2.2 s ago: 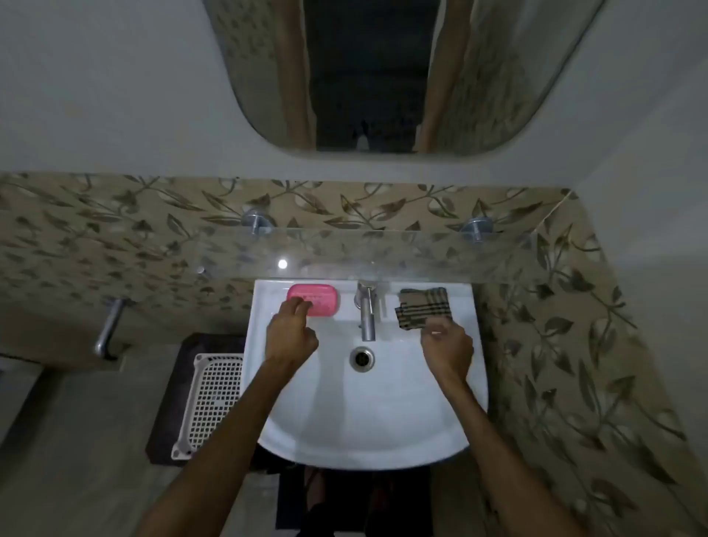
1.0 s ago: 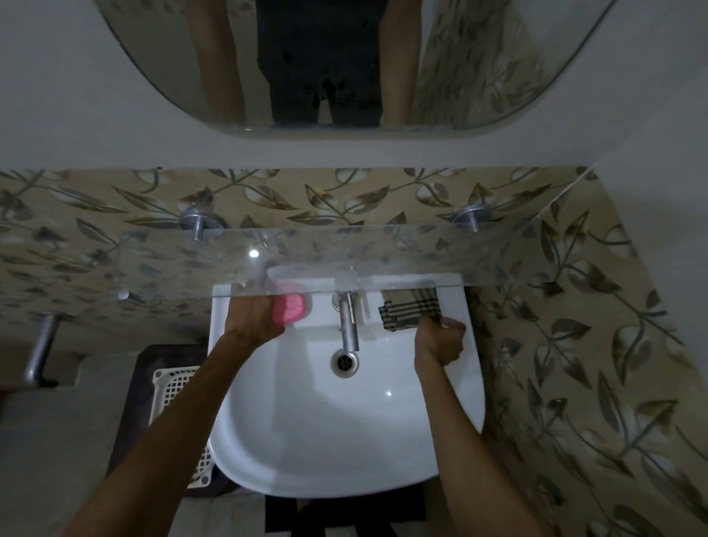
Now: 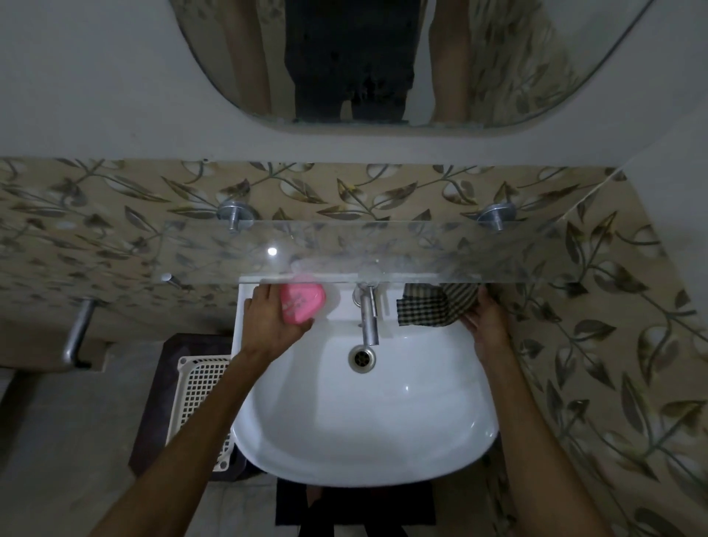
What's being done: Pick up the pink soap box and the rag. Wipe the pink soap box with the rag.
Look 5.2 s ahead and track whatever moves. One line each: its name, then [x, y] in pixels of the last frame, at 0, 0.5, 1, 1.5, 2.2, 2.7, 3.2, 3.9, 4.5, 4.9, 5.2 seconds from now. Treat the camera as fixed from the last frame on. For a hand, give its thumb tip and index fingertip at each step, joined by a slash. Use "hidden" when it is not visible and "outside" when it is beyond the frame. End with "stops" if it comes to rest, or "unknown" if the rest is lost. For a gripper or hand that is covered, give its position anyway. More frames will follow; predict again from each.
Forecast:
pink soap box: [300, 301] [360, 377] [384, 344] [445, 364] [389, 332] [375, 370] [325, 362] [339, 360] [329, 358] [326, 355] [329, 353]
checkered rag: [437, 304] [462, 351] [451, 389] [478, 374] [419, 397] [417, 424] [426, 415] [379, 439] [403, 387] [394, 377] [371, 392]
left hand: [313, 325]/[283, 283] [380, 382]/[371, 371] [416, 360]/[419, 325] [476, 410]/[451, 330] [448, 376]/[364, 314] [393, 386]/[382, 318] [337, 367]/[364, 329] [327, 327]/[365, 332] [322, 318]/[353, 336] [323, 318]/[350, 330] [324, 313]/[348, 329]
right hand: [477, 288]/[465, 290] [475, 329]/[467, 323] [457, 420]/[448, 388] [439, 357]/[448, 324] [447, 346]/[423, 327] [416, 342]/[424, 326] [429, 347]/[440, 341] [365, 403]/[351, 384] [363, 373]/[356, 348] [365, 352]/[373, 324] [352, 362]/[355, 345]

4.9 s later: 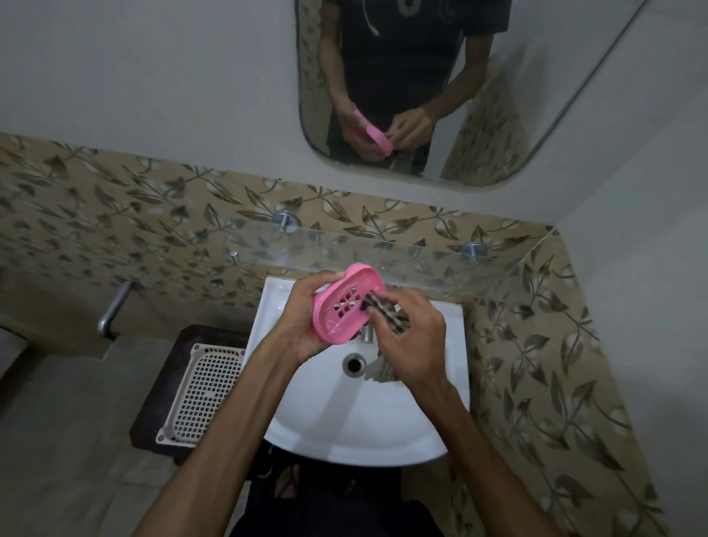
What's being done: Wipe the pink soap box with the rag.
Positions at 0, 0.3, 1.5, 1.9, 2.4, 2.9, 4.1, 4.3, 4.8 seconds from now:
pink soap box: [347, 303] [349, 301] [352, 296] [358, 291] [351, 282] [360, 297] [352, 305] stops
checkered rag: [388, 321] [372, 327] [365, 338] [379, 325] [364, 331] [373, 378] [393, 344] [389, 319] [382, 342]
left hand: [349, 280]/[364, 293] [349, 278]/[363, 289] [349, 277]/[364, 284] [349, 274]/[362, 277] [343, 271]/[352, 271] [355, 283]/[373, 291] [355, 271]/[377, 283] stops
right hand: [370, 312]/[378, 294] [361, 315]/[364, 305] [356, 321]/[356, 310] [363, 315]/[367, 305] [352, 315]/[355, 308] [367, 322]/[370, 323] [374, 287]/[376, 277] [370, 290]/[371, 281] [367, 299]/[370, 288]

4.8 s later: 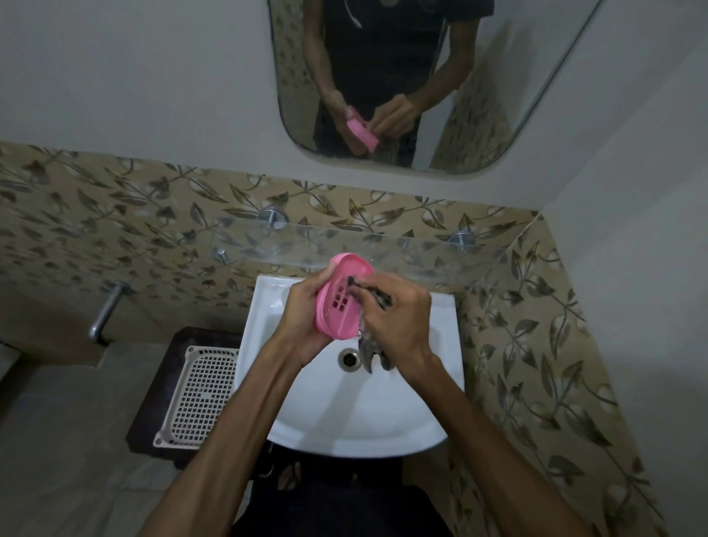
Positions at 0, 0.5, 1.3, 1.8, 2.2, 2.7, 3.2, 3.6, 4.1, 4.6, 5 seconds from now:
pink soap box: [343, 296] [345, 287] [354, 281] [337, 286] [338, 279] [341, 280] [341, 278] [334, 280] [342, 283] [334, 276] [336, 275]
checkered rag: [372, 332] [370, 341] [369, 356] [359, 317] [364, 308] [372, 297] [375, 301] [374, 306] [370, 306] [364, 295] [370, 295]
left hand: [336, 267]/[361, 275] [332, 263]/[357, 273] [349, 269]/[367, 271] [332, 259]/[355, 263] [338, 252]/[360, 258] [337, 251]/[362, 258] [333, 254]/[358, 254] [321, 255]/[350, 255] [330, 262]/[355, 258] [320, 253]/[353, 254] [322, 258]/[349, 249]
right hand: [356, 291]/[358, 279] [363, 301]/[362, 291] [365, 312]/[365, 298] [351, 313]/[348, 305] [350, 305]/[350, 292] [366, 295]/[366, 279] [362, 299]/[361, 296] [357, 301]/[356, 291] [360, 306]/[359, 301] [356, 289]/[356, 283] [361, 292]/[361, 287]

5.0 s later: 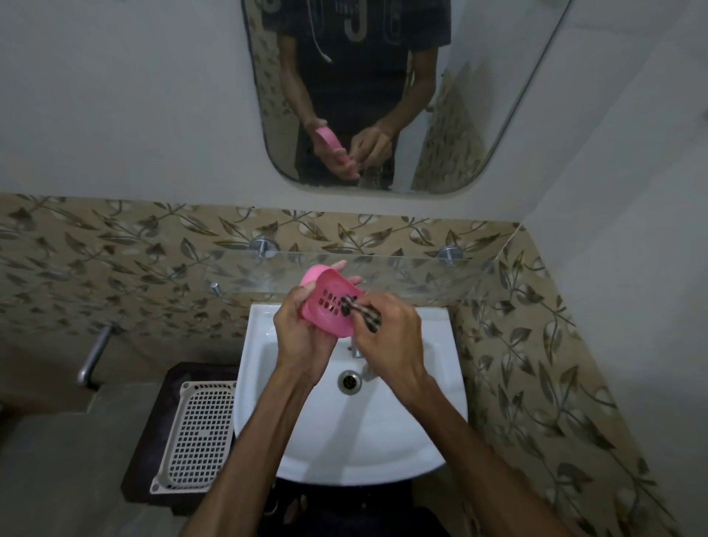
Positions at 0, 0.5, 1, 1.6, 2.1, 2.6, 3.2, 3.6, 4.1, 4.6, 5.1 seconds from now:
pink soap box: [331, 300] [341, 308] [329, 318] [336, 311] stops
checkered rag: [366, 317] [363, 365] [367, 318] [372, 321] [368, 335] [360, 338] [362, 325] [361, 372] [364, 324] [357, 339] [353, 340]
left hand: [317, 285]/[341, 273] [340, 304]/[361, 288] [322, 313]/[352, 284] [330, 308]/[357, 276] [320, 310]/[352, 282] [319, 305]/[349, 277] [317, 304]/[346, 275] [320, 304]/[350, 277] [323, 307]/[348, 281] [329, 311]/[347, 280] [332, 304]/[346, 274]
right hand: [357, 314]/[356, 309] [357, 324]/[360, 323] [361, 313]/[360, 303] [364, 313]/[357, 303] [355, 320]/[353, 312] [351, 324]/[346, 310] [353, 321]/[346, 308] [362, 314]/[355, 300] [365, 324]/[353, 311] [349, 332]/[343, 319] [345, 331]/[338, 319]

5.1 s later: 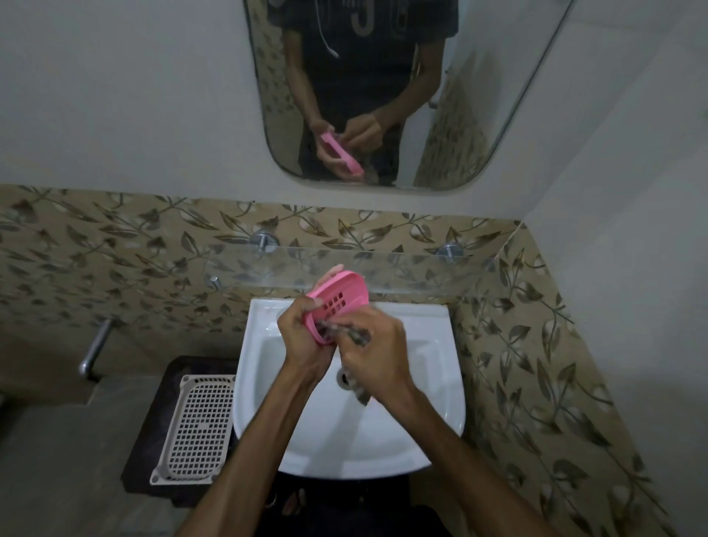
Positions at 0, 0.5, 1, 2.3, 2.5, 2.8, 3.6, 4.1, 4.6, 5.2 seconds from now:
pink soap box: [335, 303] [336, 309] [334, 306] [344, 291] [341, 303] [336, 304] [336, 309] [335, 295] [326, 300] [336, 281]
checkered rag: [352, 335] [363, 365] [360, 310] [371, 324] [356, 377] [359, 377] [356, 331] [371, 399] [347, 274] [355, 363]
left hand: [330, 299]/[346, 270] [328, 307]/[348, 281] [338, 302]/[351, 295] [330, 285]/[355, 284] [329, 295]/[355, 296] [323, 293]/[351, 293] [320, 298]/[348, 300] [319, 287]/[354, 294] [315, 286]/[343, 280] [318, 273]/[352, 279]
right hand: [343, 326]/[336, 314] [352, 312]/[351, 313] [353, 308]/[349, 292] [361, 318]/[354, 306] [334, 337]/[334, 329] [356, 337]/[349, 324] [348, 319]/[340, 307] [330, 323]/[320, 307] [349, 276]/[343, 261] [331, 306]/[322, 291]

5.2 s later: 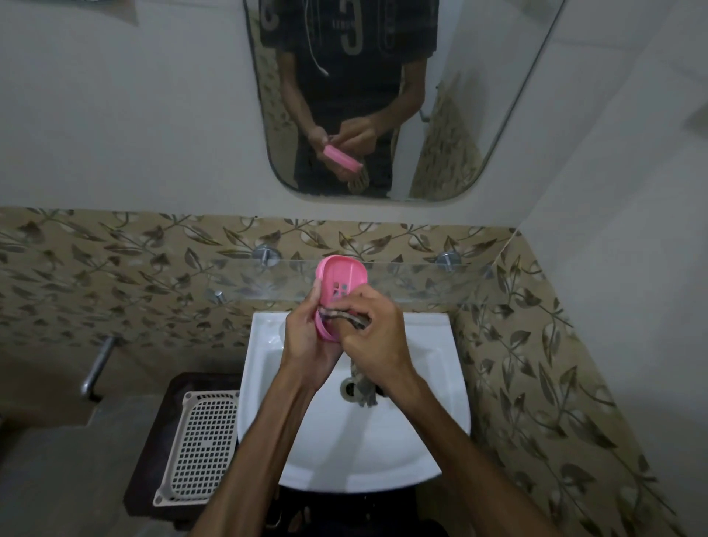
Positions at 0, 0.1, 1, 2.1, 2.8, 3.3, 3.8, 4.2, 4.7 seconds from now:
pink soap box: [340, 291] [339, 302] [338, 296] [345, 319] [346, 316] [323, 325] [335, 309] [330, 316] [339, 302]
checkered rag: [361, 371] [353, 299] [359, 356] [366, 364] [366, 331] [362, 341] [369, 348] [359, 349] [374, 342]
left hand: [322, 284]/[354, 289] [327, 291]/[356, 288] [335, 284]/[357, 293] [335, 299]/[357, 312] [338, 299]/[359, 312] [342, 317]/[351, 313] [340, 319]/[352, 313] [347, 308]/[357, 311] [349, 298]/[353, 286]
right hand: [336, 316]/[326, 301] [347, 293]/[335, 279] [349, 310]/[348, 303] [350, 293]/[349, 286] [361, 275]/[359, 275] [331, 301]/[330, 296] [347, 291]/[346, 284] [334, 304]/[331, 298] [360, 284]/[351, 280]

